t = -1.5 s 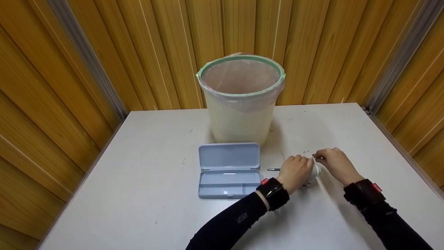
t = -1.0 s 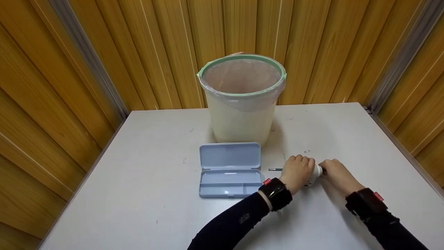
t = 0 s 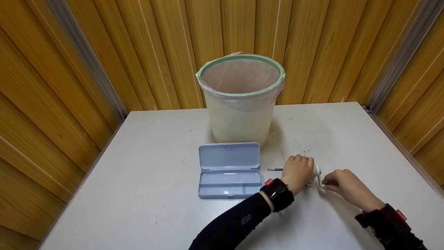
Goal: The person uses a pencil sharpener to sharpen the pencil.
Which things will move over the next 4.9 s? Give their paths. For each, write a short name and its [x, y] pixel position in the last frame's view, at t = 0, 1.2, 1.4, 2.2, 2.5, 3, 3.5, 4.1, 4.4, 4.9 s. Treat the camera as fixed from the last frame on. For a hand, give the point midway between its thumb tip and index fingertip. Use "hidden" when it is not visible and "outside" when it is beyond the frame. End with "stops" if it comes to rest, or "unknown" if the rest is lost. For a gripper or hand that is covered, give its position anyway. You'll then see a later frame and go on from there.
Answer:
right hand: [326, 191] [330, 171] [328, 165] [318, 165] [317, 170] [319, 179] [320, 186] [328, 192] [330, 186] [330, 171]

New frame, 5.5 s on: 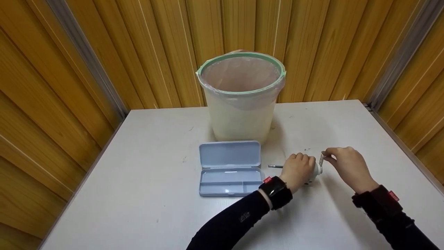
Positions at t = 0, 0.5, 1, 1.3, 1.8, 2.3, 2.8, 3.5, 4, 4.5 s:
right hand: [328, 159] [322, 157] [319, 173] [322, 182] [324, 190] [328, 190] [330, 183] [329, 167] [327, 161] [325, 157]

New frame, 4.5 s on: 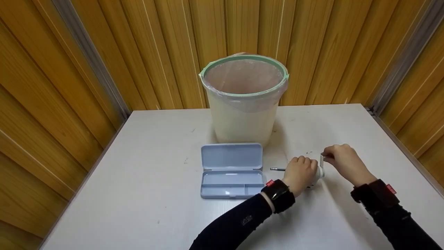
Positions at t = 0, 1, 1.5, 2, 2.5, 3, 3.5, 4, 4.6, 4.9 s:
right hand: [327, 161] [321, 178] [326, 189] [330, 194] [333, 189] [333, 180] [329, 167] [327, 161] [321, 168] [320, 175]

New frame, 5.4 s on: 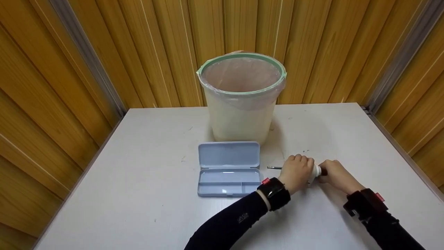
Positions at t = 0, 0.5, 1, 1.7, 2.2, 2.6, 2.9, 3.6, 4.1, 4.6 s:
short dark green pencil: [278, 167] [278, 167] [278, 167] [288, 169] [285, 170] [280, 169] [274, 167] [254, 162] [235, 159] [222, 167]
left hand: [311, 173] [309, 174] [288, 170] [291, 172] [285, 173] [281, 174] [273, 172] [251, 166] [234, 164] [222, 173]
right hand: [319, 182] [319, 182] [313, 172] [301, 173] stops

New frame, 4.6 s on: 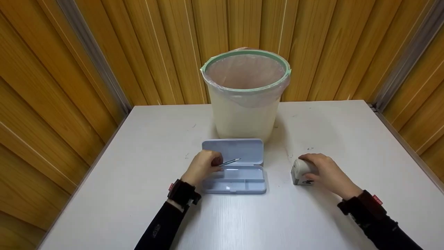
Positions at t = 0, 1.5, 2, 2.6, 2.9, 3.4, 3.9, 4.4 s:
white hand-crank pencil sharpener: [305, 172] [306, 171] [306, 171] [306, 171] [306, 171] [305, 171] [298, 167] [290, 164]
short dark green pencil: [225, 163] [212, 178] stops
light blue pencil case: [233, 166] [234, 166] [226, 169] [222, 170] stops
left hand: [226, 170] [212, 183] [206, 188] [212, 180] [243, 172] [267, 177] [279, 172] [287, 167]
right hand: [306, 170] [268, 180] [255, 185] [265, 178] [295, 167] [305, 169] [303, 166] [296, 162]

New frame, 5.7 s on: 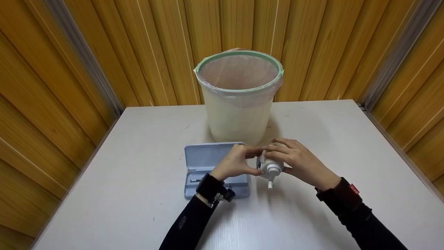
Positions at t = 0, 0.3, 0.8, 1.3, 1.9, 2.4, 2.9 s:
white hand-crank pencil sharpener: [271, 165] [274, 163] [275, 162] [272, 161] [268, 157] stops
right hand: [276, 166] [278, 167] [277, 163] [270, 162] [274, 157] [276, 158] [274, 164]

